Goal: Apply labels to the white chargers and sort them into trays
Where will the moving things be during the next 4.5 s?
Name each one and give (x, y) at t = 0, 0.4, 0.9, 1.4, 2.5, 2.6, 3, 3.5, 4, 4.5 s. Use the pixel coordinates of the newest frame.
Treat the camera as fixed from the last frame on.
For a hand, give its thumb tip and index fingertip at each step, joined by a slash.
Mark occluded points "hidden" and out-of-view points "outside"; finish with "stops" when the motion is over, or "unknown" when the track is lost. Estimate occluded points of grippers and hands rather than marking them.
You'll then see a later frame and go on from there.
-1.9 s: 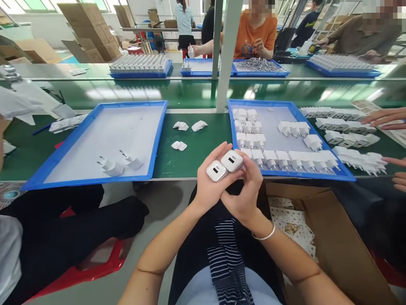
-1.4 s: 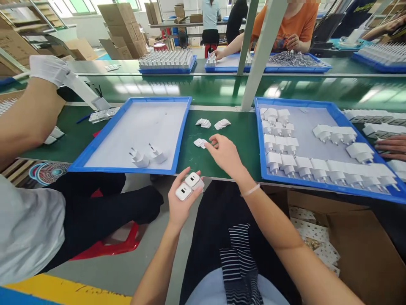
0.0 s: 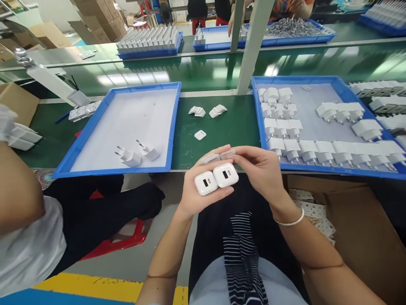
pair of white chargers: (216, 179) (226, 183) (233, 187) (236, 187) (228, 192) (227, 194) (229, 193) (229, 188) (235, 192) (238, 192)
small stack of white labels: (213, 158) (218, 163) (226, 165) (229, 166) (228, 172) (227, 173) (228, 173) (222, 171) (226, 173) (227, 172)
white square label: hidden (254, 172) (248, 183) (250, 184) (239, 192) (238, 193) (238, 191) (238, 183) hidden hidden
white square label: hidden hidden hidden hidden hidden hidden hidden (252, 160) (238, 192) (236, 194)
left hand: (236, 192)/(235, 165) (237, 189)/(243, 167) (244, 193)/(252, 174) (246, 195)/(256, 175) (249, 214)/(251, 184) (248, 218)/(251, 187) (249, 218)/(251, 191) (249, 200)/(246, 178) (248, 201)/(250, 193) (249, 200)/(250, 193)
right hand: (231, 156)/(227, 157) (257, 172)/(251, 168) (250, 181)/(249, 181) (250, 183)/(251, 184) (248, 168)/(247, 169) (245, 172)/(245, 171) (236, 173)/(233, 179) (255, 165)/(257, 169) (241, 190)/(238, 193) (240, 190)/(235, 190)

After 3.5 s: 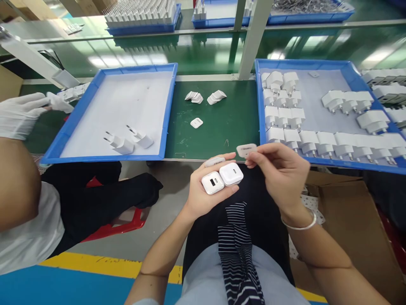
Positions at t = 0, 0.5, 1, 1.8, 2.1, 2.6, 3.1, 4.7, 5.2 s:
pair of white chargers: (222, 178) (228, 182) (231, 182) (247, 185) (253, 189) (252, 191) (246, 187) hidden (148, 104)
pair of white chargers: (341, 102) (341, 102) (341, 102) (341, 102) (341, 102) (341, 102) (341, 102) (341, 102) (342, 94)
small stack of white labels: (215, 161) (220, 163) (221, 162) (241, 163) (247, 167) (251, 167) (245, 164) hidden hidden
white square label: (231, 174) hidden hidden hidden hidden (268, 190) (262, 185) hidden hidden
white square label: (247, 150) (230, 183) (228, 184) (247, 185) (251, 188) (245, 192) (244, 188) hidden hidden
left hand: (242, 190)/(239, 168) (240, 191)/(243, 184) (242, 190)/(243, 183) (256, 192)/(255, 189) (265, 197)/(263, 194) (267, 202)/(282, 181) (265, 199)/(272, 179) unknown
right hand: (249, 154)/(252, 159) (233, 180)/(229, 184) (232, 180)/(227, 180) (252, 182)/(259, 188) (253, 184)/(267, 186) (279, 164)/(283, 178) (266, 195)/(259, 191) (371, 112)/(385, 102) (333, 88)/(352, 90)

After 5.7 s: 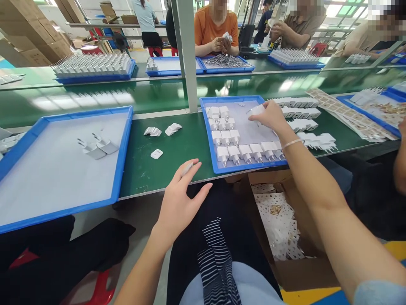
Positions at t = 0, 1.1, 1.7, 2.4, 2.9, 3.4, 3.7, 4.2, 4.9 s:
pair of white chargers: (258, 113) (202, 210) (210, 208) (209, 204) stops
small stack of white labels: (187, 169) (203, 187) (209, 186) (201, 185) (201, 186) (203, 186) stops
left hand: (208, 183)/(203, 164) (222, 229)/(226, 196) (231, 225)/(231, 197) (221, 208)/(224, 188) (219, 208)/(225, 190) (218, 209)/(225, 190) (217, 210)/(225, 193) (219, 209)/(226, 193) (221, 209)/(225, 191)
right hand: (249, 120)/(261, 107) (224, 188)/(221, 187) (216, 186)/(216, 188) (226, 196)/(222, 192) (220, 196)/(217, 193) (221, 199)/(217, 195) (220, 199)/(215, 194) (218, 201)/(221, 195) (220, 200)/(223, 195)

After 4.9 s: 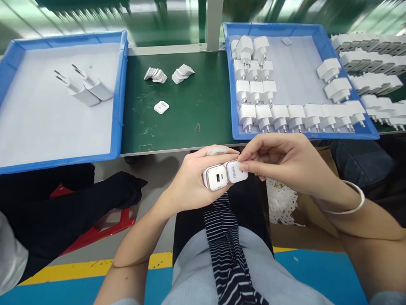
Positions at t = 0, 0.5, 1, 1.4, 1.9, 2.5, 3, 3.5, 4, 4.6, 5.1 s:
pair of white chargers: (226, 175) (221, 175) (197, 183) (206, 184) (208, 178) (213, 169) (219, 179) (222, 180) (223, 183) (219, 186) (220, 186)
small stack of white labels: (218, 151) (215, 153) (201, 159) (207, 158) (217, 152) (216, 149) hidden hidden hidden (222, 163) (221, 163)
white square label: (237, 171) (232, 172) (210, 182) (221, 181) (223, 172) (225, 165) (235, 180) (236, 181) (236, 184) (234, 183) (232, 182)
white square label: hidden hidden hidden hidden hidden (237, 157) (216, 180) (218, 181) (220, 183) (213, 185) (211, 185)
left hand: (234, 181)/(245, 162) (237, 187)/(244, 161) (223, 211)/(233, 172) (230, 208)/(238, 176) (234, 194)/(234, 157) (227, 179)/(233, 158) (231, 189)/(231, 183) (231, 190)/(232, 185) (231, 192)/(234, 187) (237, 200)/(243, 177) (234, 199)/(242, 175)
right hand: (238, 172)/(243, 167) (232, 175)/(236, 157) (223, 165)/(220, 162) (211, 165)/(208, 161) (226, 155)/(225, 154) (239, 161)/(244, 169) (216, 173)/(230, 186) (214, 174)/(227, 183) (217, 176)/(233, 185) (216, 164)/(252, 169) (223, 167)/(247, 171)

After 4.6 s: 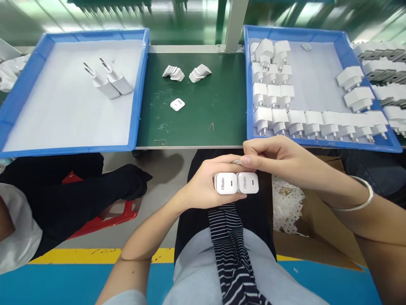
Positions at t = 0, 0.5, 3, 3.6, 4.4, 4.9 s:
pair of white chargers: (237, 183) (235, 183) (80, 128) stops
pair of white chargers: (355, 89) (355, 89) (329, 64) (251, 143) (235, 146) (240, 150)
small stack of white labels: (237, 162) (236, 161) hidden (268, 115) hidden hidden
left hand: (250, 199)/(258, 177) (247, 198)/(257, 175) (217, 142)/(211, 117) (285, 160)/(286, 119) (256, 156)/(258, 136) (272, 177)/(279, 137)
right hand: (235, 161)/(270, 169) (241, 165)/(264, 171) (323, 63)/(345, 49) (243, 163)/(307, 137) (358, 104)/(374, 87) (281, 148)/(274, 130)

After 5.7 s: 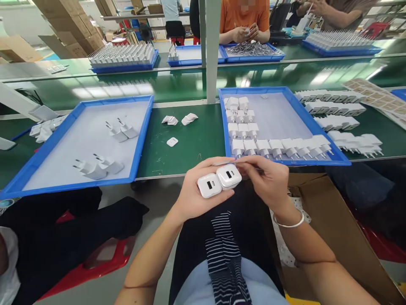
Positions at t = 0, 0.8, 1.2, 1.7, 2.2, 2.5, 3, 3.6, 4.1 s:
pair of white chargers: (219, 181) (219, 188) (220, 188) (221, 190) (220, 189) (210, 184) (215, 182) (221, 185) (223, 191)
white square label: hidden (232, 187) (231, 185) (231, 187) (230, 186) (216, 177) (224, 176) (230, 179) hidden
white square label: hidden (222, 170) (221, 169) (225, 171) (224, 172) (229, 171) (239, 169) (254, 166) (220, 195)
left hand: (235, 193)/(238, 175) (231, 203)/(236, 186) (231, 202)/(236, 187) (232, 205)/(240, 184) (237, 208)/(239, 185) (216, 208)/(236, 178) (229, 207)/(235, 168) (233, 194)/(235, 176) (234, 199)/(233, 192)
right hand: (243, 164)/(236, 166) (234, 185)/(226, 184) (233, 183)/(223, 181) (231, 184)/(219, 169) (232, 179)/(233, 166) (229, 182)/(231, 174) (234, 172)/(229, 178) (253, 166)/(255, 178) (221, 188)/(231, 200)

